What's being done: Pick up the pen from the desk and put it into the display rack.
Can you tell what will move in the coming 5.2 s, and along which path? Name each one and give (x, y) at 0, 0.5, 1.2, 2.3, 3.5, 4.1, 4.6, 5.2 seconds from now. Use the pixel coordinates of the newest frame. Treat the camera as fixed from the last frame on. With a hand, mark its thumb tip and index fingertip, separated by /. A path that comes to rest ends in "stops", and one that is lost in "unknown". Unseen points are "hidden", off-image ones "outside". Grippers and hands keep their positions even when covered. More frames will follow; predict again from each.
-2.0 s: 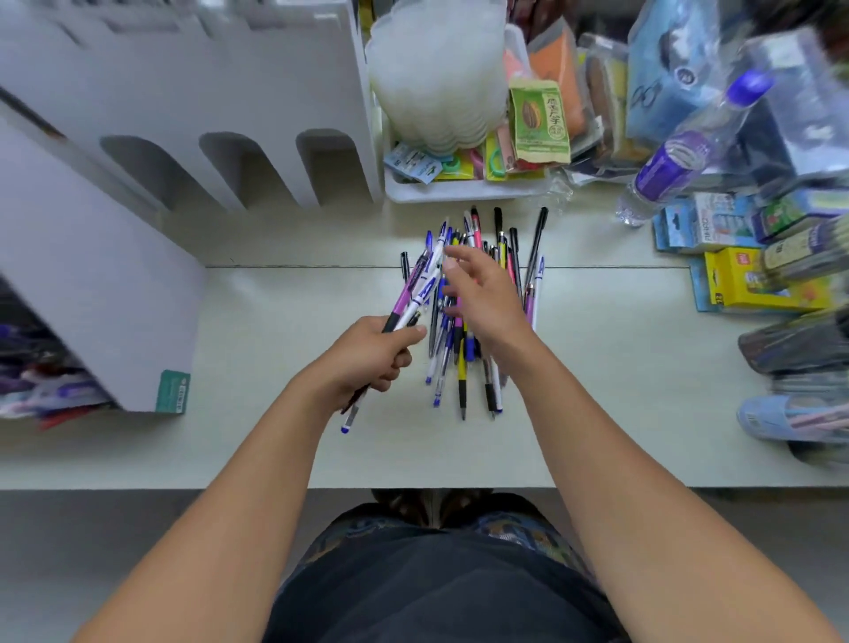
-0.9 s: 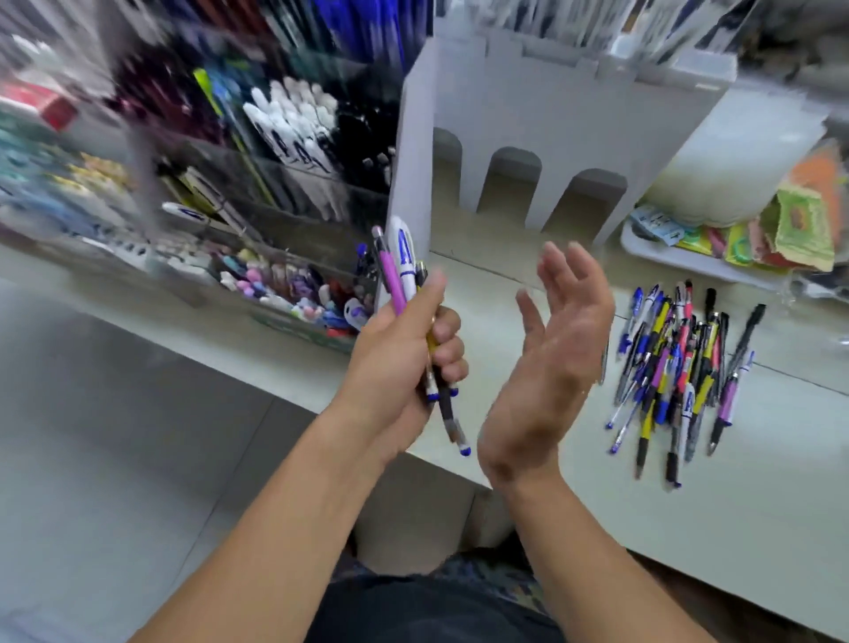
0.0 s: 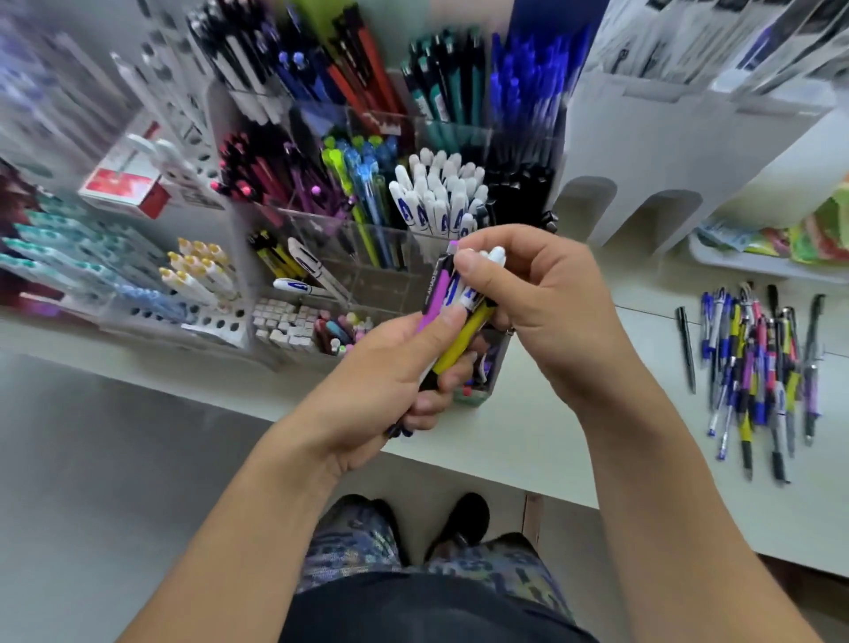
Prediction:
bunch of purple, yellow and white pens: (444, 318) (343, 295) (285, 265) (271, 306) (223, 279) (197, 298) (189, 301) (232, 213)
left hand: (461, 306)/(483, 354) (357, 293)/(375, 328) (314, 287)/(299, 312) (289, 297)/(336, 333) (242, 277)/(266, 291) (221, 297)/(232, 299) (188, 294)/(204, 314) (242, 244)/(240, 227)
right hand: (462, 262)/(459, 266) (375, 268)/(363, 278) (312, 213)/(305, 248) (353, 211)/(337, 228) (340, 191)/(327, 210) (276, 255)/(291, 244) (251, 226)/(250, 202) (253, 187)/(243, 195)

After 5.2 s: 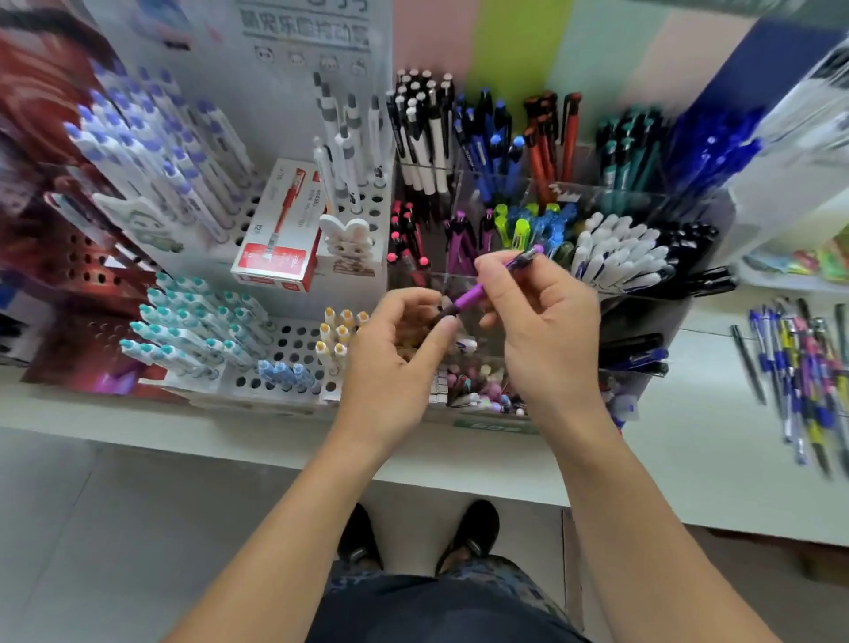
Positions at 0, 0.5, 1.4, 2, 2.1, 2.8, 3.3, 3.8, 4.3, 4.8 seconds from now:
bunch of purple, yellow and white pens: (471, 294) (463, 243) (470, 258) hidden hidden hidden hidden hidden hidden hidden
bunch of blue, black, yellow and purple pens: hidden hidden hidden (797, 381) (797, 381) (794, 364) (779, 351) outside outside (845, 505)
left hand: (450, 318)/(449, 302) (438, 297)/(434, 241) (429, 293)/(432, 270) (845, 505)/(785, 477) outside/(788, 467) (824, 388)/(746, 363) (768, 373)/(739, 367) (837, 439)/(844, 432) outside (797, 454)/(818, 467)
right hand: (483, 266)/(472, 274) (484, 257)/(484, 218) (492, 299)/(489, 284) outside outside outside outside outside/(842, 380) (830, 386)/(813, 400) outside

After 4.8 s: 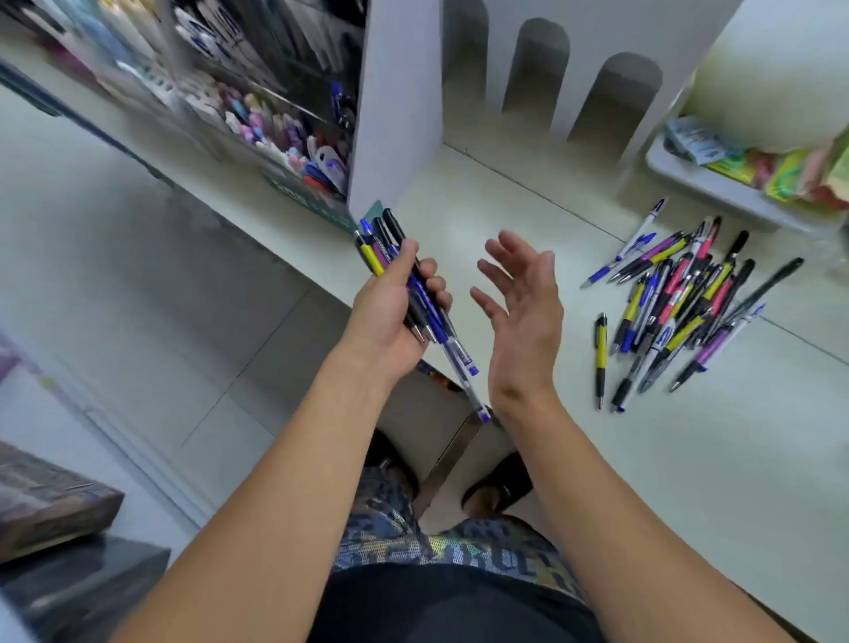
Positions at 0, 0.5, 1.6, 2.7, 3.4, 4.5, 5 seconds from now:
bunch of blue, black, yellow and purple pens: (409, 285) (337, 221) (193, 153) (166, 35) (212, 36) (200, 32) outside
left hand: (419, 241)/(424, 255) (356, 195)/(357, 206) (250, 149)/(250, 164) (206, 72)/(223, 75) (255, 66)/(253, 78) (228, 47)/(257, 52) (235, 11)/(249, 18)
right hand: (542, 257)/(499, 241) (418, 208)/(390, 219) (252, 170)/(255, 249) (211, 45)/(221, 55) outside (333, 54)/(338, 54) outside

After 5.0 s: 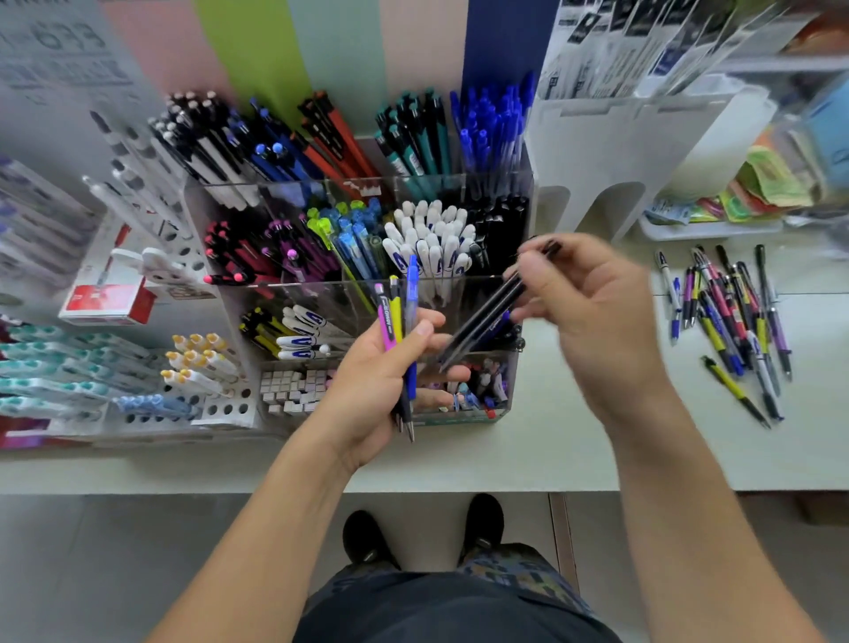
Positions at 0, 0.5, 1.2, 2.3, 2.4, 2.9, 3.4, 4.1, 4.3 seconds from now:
bunch of blue, black, yellow and purple pens: (401, 338) (420, 304) (399, 301) (422, 259) (414, 264) (360, 287) (219, 376) (206, 340) (238, 302)
left hand: (428, 324)/(442, 323) (450, 318)/(464, 295) (424, 293)/(450, 277) (451, 274)/(454, 272) (443, 274)/(454, 277) (384, 276)/(416, 261) (270, 346)/(289, 358) (212, 350)/(211, 336) (247, 321)/(235, 300)
right hand: (524, 263)/(522, 254) (537, 204)/(540, 162) (482, 247)/(517, 194) (570, 99)/(561, 108) (548, 118)/(538, 95) (471, 169)/(505, 116) (338, 263)/(342, 258) (254, 314)/(245, 308) (225, 303)/(229, 309)

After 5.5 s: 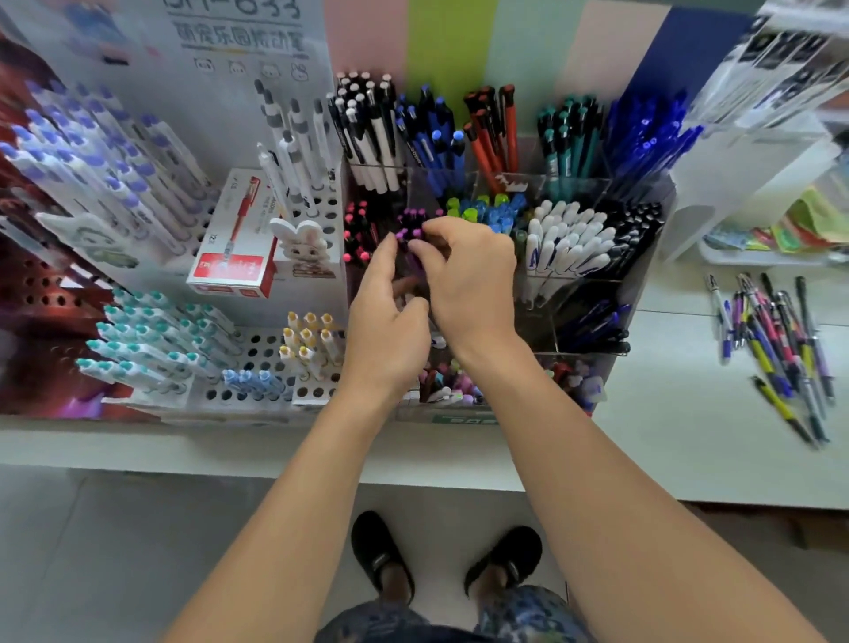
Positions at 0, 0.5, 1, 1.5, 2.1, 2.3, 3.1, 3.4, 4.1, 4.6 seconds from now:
bunch of pink, white, blue and grey pens: hidden (790, 367) (790, 367) (797, 367) (764, 360) (762, 358) (769, 367) (810, 372) outside outside
left hand: (413, 299)/(391, 229) (676, 410)/(689, 400) (832, 463)/(774, 447) (826, 375)/(762, 364) (788, 374)/(757, 366) (787, 369)/(745, 357) (778, 387)/(776, 375) (811, 391)/(799, 375) (775, 353)/(786, 345) (828, 358)/(837, 358)
right hand: (417, 233)/(420, 222) (745, 383)/(734, 391) outside outside (844, 377)/(841, 383) outside/(848, 383) (835, 387)/(832, 394) outside/(814, 344) (848, 383)/outside outside/(847, 397)

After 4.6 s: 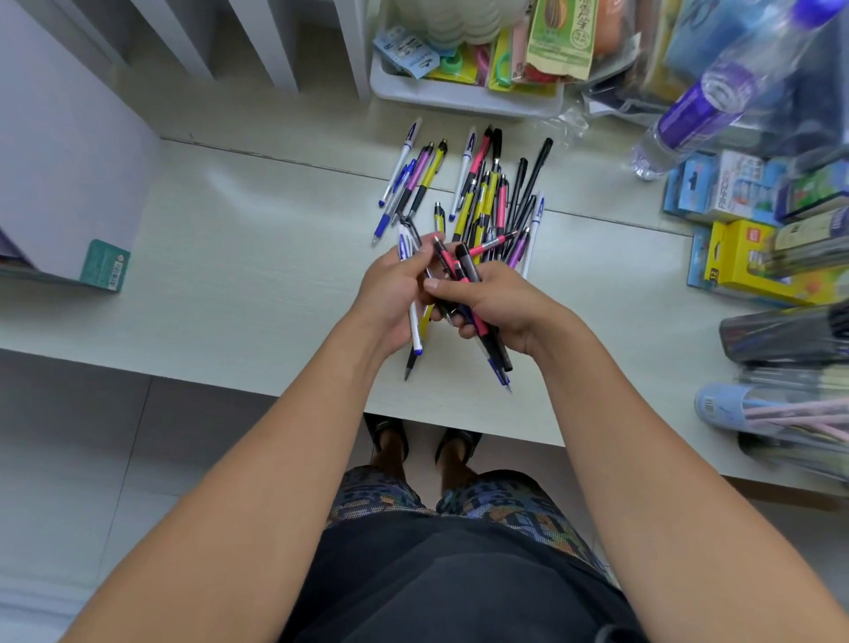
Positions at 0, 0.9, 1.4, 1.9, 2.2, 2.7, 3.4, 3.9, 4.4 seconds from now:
bunch of pink, white, blue and grey pens: (451, 289) (303, 336) outside outside outside outside outside outside outside
left hand: (427, 243)/(445, 245) (322, 301)/(331, 304) (50, 351)/(71, 364) outside outside outside outside outside outside
right hand: (431, 285)/(433, 296) (297, 272)/(303, 300) (47, 268)/(34, 256) outside outside outside outside outside outside

